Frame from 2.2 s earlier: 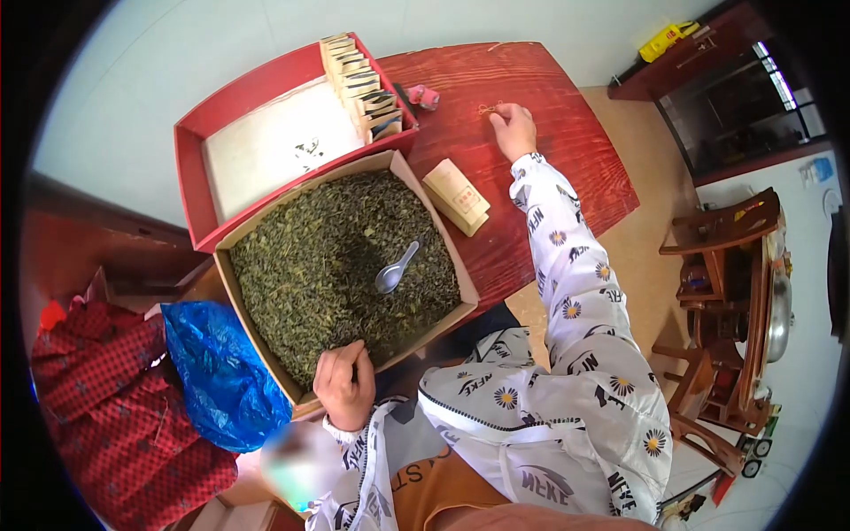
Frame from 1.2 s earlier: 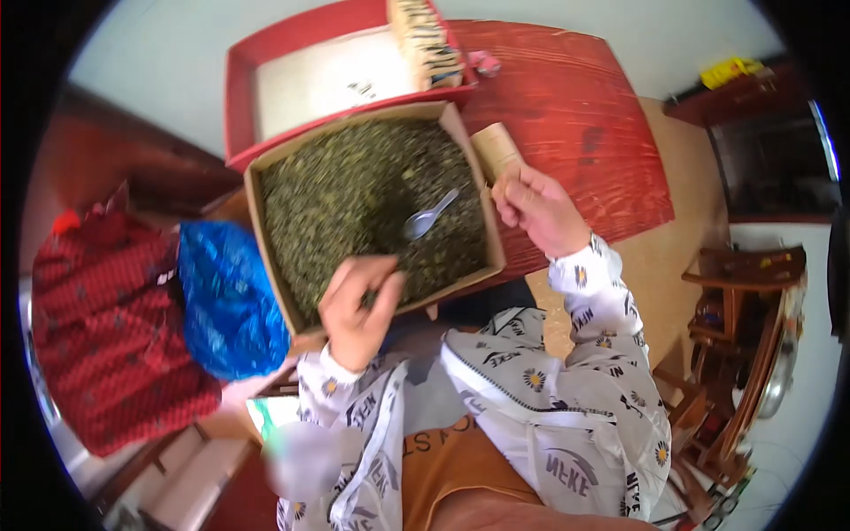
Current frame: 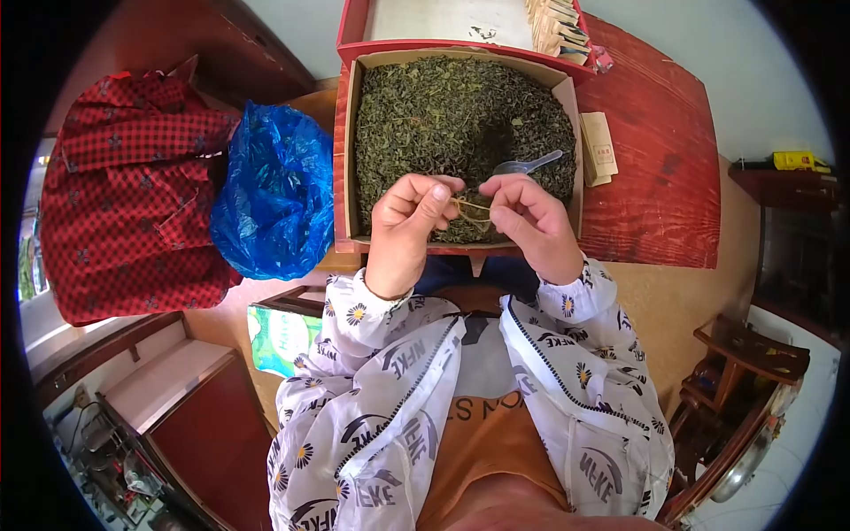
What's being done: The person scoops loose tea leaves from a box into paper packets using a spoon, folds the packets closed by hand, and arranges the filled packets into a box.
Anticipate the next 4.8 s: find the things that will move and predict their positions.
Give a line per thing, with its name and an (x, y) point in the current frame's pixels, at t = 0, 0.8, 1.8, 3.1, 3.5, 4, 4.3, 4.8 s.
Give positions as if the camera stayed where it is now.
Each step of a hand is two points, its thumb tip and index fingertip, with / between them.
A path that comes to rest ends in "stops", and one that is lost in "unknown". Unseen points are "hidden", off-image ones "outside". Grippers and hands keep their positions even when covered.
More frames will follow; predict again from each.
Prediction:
yellow rubber bands: (471, 210) (470, 220) (347, 177) hidden hidden hidden hidden hidden
brown paper tea packet: (599, 145) (599, 145) (599, 145) (599, 145) (599, 145) (589, 136) (586, 138) (622, 133)
left hand: (438, 187)/(446, 191) (451, 216)/(458, 205) (322, 181)/(332, 184) (200, 304)/(199, 280) outside unknown
right hand: (492, 212)/(488, 209) (490, 217)/(486, 215) (510, 209)/(507, 204) (598, 230)/(595, 225) (614, 230)/(615, 226) (593, 168)/(597, 149) (593, 165)/(591, 150) (631, 156)/(627, 147)

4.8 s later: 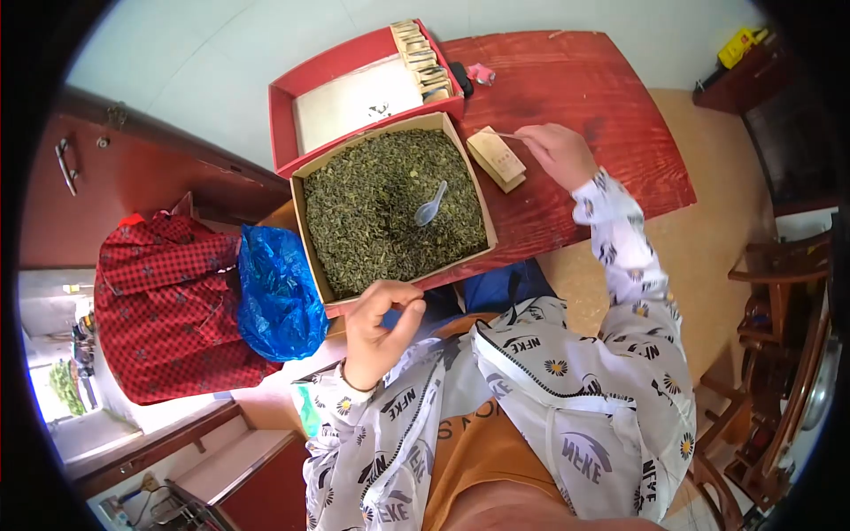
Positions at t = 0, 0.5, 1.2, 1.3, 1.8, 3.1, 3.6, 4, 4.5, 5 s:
brown paper tea packet: (505, 135) (367, 259) (367, 241) (364, 239) (371, 240) (417, 265) (424, 268) (424, 261) stops
left hand: (416, 304)/(414, 298) (403, 247)/(401, 227) (403, 263)/(413, 245) (401, 262)/(409, 253) (406, 261)/(412, 260) (430, 291)/(441, 242) (427, 290)/(446, 249) (448, 287)/(434, 239) (435, 280)/(419, 232) (425, 279)/(405, 223)
right hand: (522, 151)/(516, 144) (406, 249)/(392, 246) (380, 231)/(359, 210) (378, 228)/(357, 208) (386, 228)/(369, 210) (435, 256)/(428, 237) (438, 260)/(441, 247) (440, 263)/(439, 251) (443, 259)/(429, 256) (435, 283)/(427, 262)

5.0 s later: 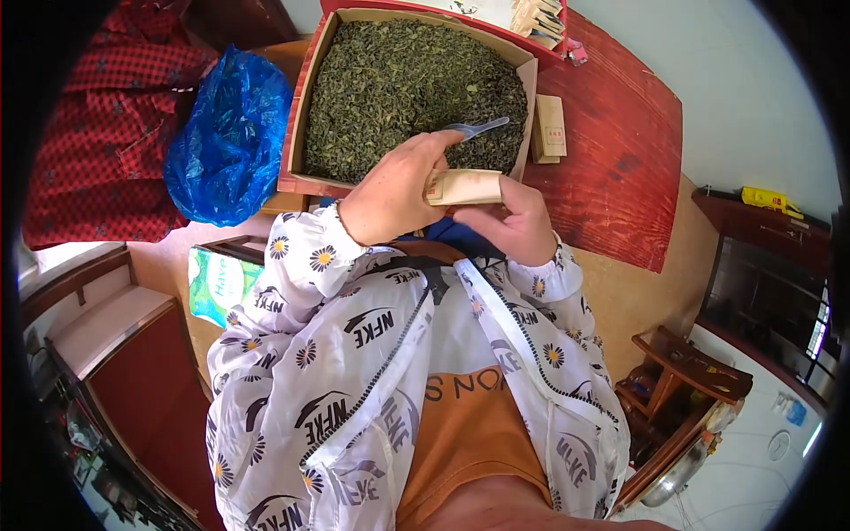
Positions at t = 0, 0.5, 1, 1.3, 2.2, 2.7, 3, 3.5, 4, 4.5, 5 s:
brown paper tea packet: (464, 187) (466, 176) (456, 173) (436, 162) (413, 140) (430, 130) (432, 131) (432, 129) (420, 130) (420, 132) (428, 134)
clear plastic spoon: (473, 130) (473, 130) (473, 130) (473, 130) (454, 137) (515, 116) (509, 117) (489, 108) (494, 105) (456, 137) (500, 116)
left hand: (442, 208)/(464, 135) (449, 210)/(455, 136) (435, 202)/(450, 145) (430, 189)/(433, 139) (419, 169)/(407, 117) (428, 159)/(422, 109) (428, 158)/(424, 110) (428, 156)/(423, 109) (430, 154)/(415, 108) (430, 156)/(415, 109) (436, 159)/(428, 107)
right hand: (456, 221)/(459, 191) (466, 211)/(465, 182) (451, 204)/(452, 177) (495, 159)/(504, 139) (466, 129)/(465, 130) (543, 106)/(526, 109) (542, 105)/(523, 110) (517, 116)/(517, 116) (507, 128)/(510, 115) (476, 132)/(472, 135) (536, 107)/(517, 108)

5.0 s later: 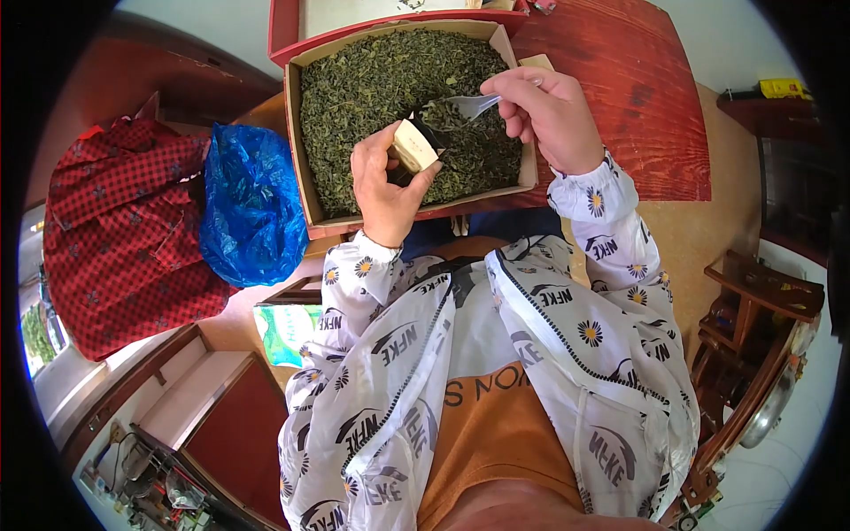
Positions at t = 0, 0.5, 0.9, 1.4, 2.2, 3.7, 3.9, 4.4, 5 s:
brown paper tea packet: (414, 147) (414, 145) (410, 149) (407, 152) (411, 146) (491, 103) (535, 89) (580, 110) (584, 100)
clear plastic spoon: (471, 105) (442, 109) (423, 139) (447, 133) (469, 99) hidden hidden (443, 120) (443, 120)
left hand: (433, 166)/(402, 124) (432, 165)/(400, 124) (428, 165)/(399, 126) (426, 167)/(392, 131) (432, 168)/(397, 126) (482, 138)/(468, 64) (509, 87)/(498, 20) outside (512, 10)/outside
right hand: (498, 83)/(483, 91) (469, 117)/(465, 109) (455, 171)/(435, 152) (466, 129)/(462, 122) (492, 113)/(490, 99) (494, 114)/(485, 98) (550, 89)/(542, 83) (598, 108)/(589, 105) (605, 100)/(598, 96)

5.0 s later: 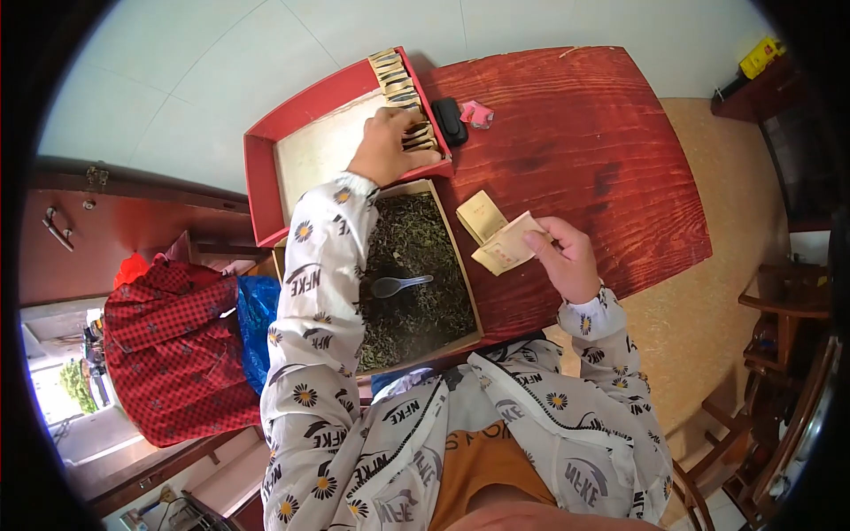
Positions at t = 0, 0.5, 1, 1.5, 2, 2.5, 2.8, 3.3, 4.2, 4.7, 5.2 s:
brown paper tea packet: (509, 243) (467, 164) (415, 155) (407, 164) (425, 158) stops
left hand: (436, 162)/(413, 131) (415, 169)/(404, 140) (413, 152)/(408, 143) (397, 171)/(398, 164) (416, 168)/(417, 161) (393, 179)/(389, 173) (304, 432)/(303, 425) outside (404, 107)/(427, 125) (386, 103)/(426, 111) (380, 109)/(420, 107)
right hand: (527, 237)/(524, 231) (495, 164)/(493, 153) (431, 160)/(419, 156) (423, 166)/(419, 165) (436, 156)/(436, 152) (502, 193)/(505, 180) (524, 238)/(527, 220) (510, 251)/(512, 230) (449, 156)/(464, 131) (435, 141)/(459, 99) (401, 151)/(412, 100)

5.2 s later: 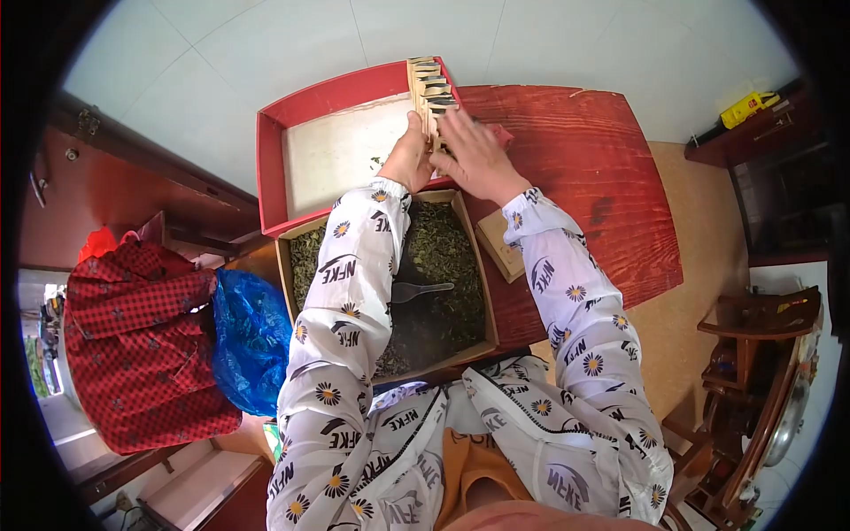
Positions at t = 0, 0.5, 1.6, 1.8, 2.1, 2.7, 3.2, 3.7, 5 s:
brown paper tea packet: (499, 244) (499, 244) (503, 240) (503, 241) (516, 218) (408, 345) (425, 371) (430, 372) (439, 360)
left hand: (412, 113)/(445, 120) (406, 112)/(427, 140) (394, 330)/(399, 323) (398, 372)/(399, 365) (404, 368)/(403, 358) (431, 353)/(432, 329) (456, 382)/(461, 349) (461, 384)/(467, 362) (439, 368)/(435, 343)
right hand: (433, 155)/(447, 111) (411, 106)/(430, 75) (524, 258)/(512, 242) (521, 255)/(514, 247) (544, 229)/(540, 221) (447, 340)/(444, 321) (437, 358)/(430, 350) (437, 358)/(436, 351) (458, 348)/(435, 353)

